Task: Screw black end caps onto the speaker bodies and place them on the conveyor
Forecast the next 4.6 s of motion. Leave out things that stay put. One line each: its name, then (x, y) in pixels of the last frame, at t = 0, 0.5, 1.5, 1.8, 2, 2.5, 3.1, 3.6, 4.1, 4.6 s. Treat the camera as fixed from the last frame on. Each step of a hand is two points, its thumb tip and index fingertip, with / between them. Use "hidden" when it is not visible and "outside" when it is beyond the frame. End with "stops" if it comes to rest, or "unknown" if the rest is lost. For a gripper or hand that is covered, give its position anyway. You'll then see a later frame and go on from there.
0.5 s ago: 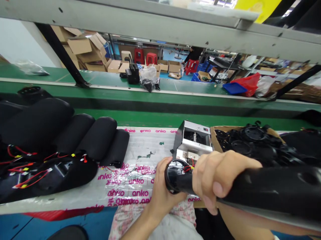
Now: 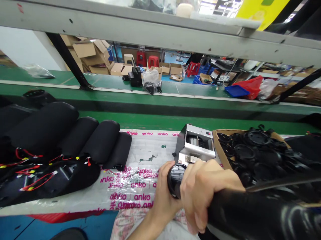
black electric screwdriver: (270, 205) (278, 210) (216, 180) (214, 171) (210, 171) (210, 176) stops
black cylindrical speaker with end cap: (176, 181) (176, 180) (149, 111) (145, 111) stops
black cylindrical speaker body: (103, 142) (103, 142) (103, 142) (103, 142) (100, 142) (130, 157) (166, 175) (161, 170) (164, 170) (165, 167)
black round end cap with strap: hidden hidden hidden hidden hidden hidden hidden (264, 141) (221, 179) (188, 166)

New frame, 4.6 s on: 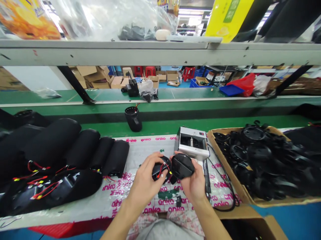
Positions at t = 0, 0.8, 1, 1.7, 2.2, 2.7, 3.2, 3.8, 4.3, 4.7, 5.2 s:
black round end cap with strap: (183, 166) (183, 177) (182, 178) (173, 151) (171, 156) (174, 163) (174, 165) (171, 162) (168, 168) (162, 171) (158, 171)
left hand: (161, 168)/(162, 164) (161, 165)/(161, 165) (161, 162)/(162, 161) (162, 161)/(163, 163) (162, 163)/(163, 164) (163, 164)/(165, 165) (162, 165)/(163, 167) (159, 165)/(162, 165) (160, 167)/(162, 169) (164, 171)/(158, 168) (149, 161)/(157, 155)
right hand: (192, 157)/(177, 154) (191, 164)/(177, 163) (190, 165)/(175, 165) (180, 146)/(171, 142) (179, 148)/(164, 146) (174, 174)/(164, 150) (173, 177)/(165, 153) (168, 170)/(165, 151) (164, 186)/(162, 154) (152, 189)/(163, 155) (161, 173)/(159, 157)

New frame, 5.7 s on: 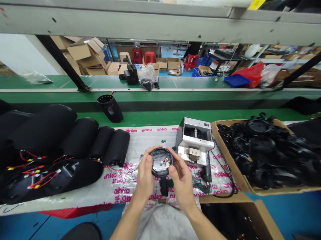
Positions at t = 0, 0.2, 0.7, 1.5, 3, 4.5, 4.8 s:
black electric screwdriver: (208, 168) (208, 168) (208, 168) (208, 168) (252, 172) (259, 148) (253, 143)
black cylindrical speaker body: (161, 164) (161, 165) (164, 171) (161, 165) (164, 169) (173, 175) (173, 174)
black round end cap with strap: (161, 162) (161, 163) (164, 170) (161, 163) (164, 167) (173, 173) (173, 173)
left hand: (150, 155)/(159, 149) (151, 154)/(159, 150) (157, 164)/(164, 154) (153, 151)/(160, 151) (164, 151)/(175, 160) (173, 154)/(183, 162) (173, 154)/(183, 162)
right hand: (168, 164)/(168, 150) (168, 166)/(168, 152) (175, 172)/(172, 158) (169, 165)/(169, 153) (263, 168)/(242, 155) (289, 107)/(228, 132) (280, 123)/(223, 145)

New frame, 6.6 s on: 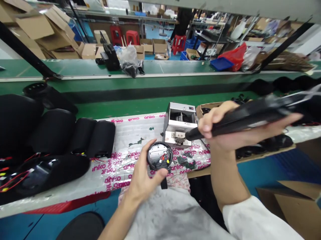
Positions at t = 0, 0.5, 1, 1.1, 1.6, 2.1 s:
black electric screwdriver: (236, 120) (205, 125) (215, 115) (205, 115) (189, 115) hidden
left hand: (165, 164)/(154, 139) (171, 167)/(159, 142) (172, 168)/(161, 142) (172, 167)/(162, 144) (172, 167)/(162, 142) (173, 170)/(157, 141)
right hand: outside/(216, 123) (252, 119)/(194, 129) (272, 88)/(183, 127) (254, 89)/(167, 135) (244, 78)/(161, 140) unknown

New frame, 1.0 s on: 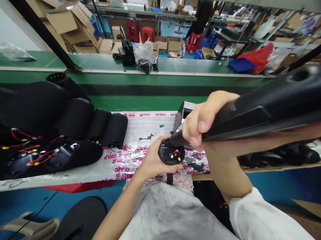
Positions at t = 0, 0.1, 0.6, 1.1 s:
black electric screwdriver: (246, 117) (238, 115) (225, 113) hidden
right hand: outside/(208, 125) (302, 91)/(193, 132) (305, 76)/(187, 135) unknown

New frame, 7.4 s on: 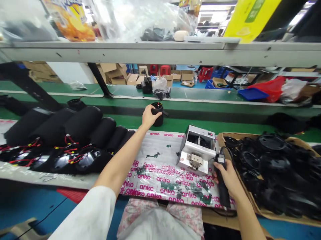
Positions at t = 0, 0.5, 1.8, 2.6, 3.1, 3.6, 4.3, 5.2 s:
black electric screwdriver: (222, 180) (218, 179) (213, 176) stops
black cylindrical speaker body: (157, 115) (151, 115) stops
black cylindrical speaker body: (127, 139) (128, 140) (163, 157) (157, 157) stops
black round end cap with strap: hidden hidden (232, 168) (184, 189) (184, 163) (181, 158) (181, 156) (178, 151)
left hand: (160, 113)/(157, 110) (138, 148)/(135, 136) (163, 172)/(159, 150) (156, 162)/(152, 155) (165, 159)/(170, 157) (169, 158)/(165, 155) (166, 156)/(163, 156) (166, 156)/(168, 155)
right hand: (213, 160)/(219, 163) (210, 158)/(212, 152) (243, 170)/(238, 168) (180, 199)/(179, 174) (197, 157)/(176, 153) (193, 150)/(174, 150) (194, 149)/(174, 149) (184, 145)/(170, 142)

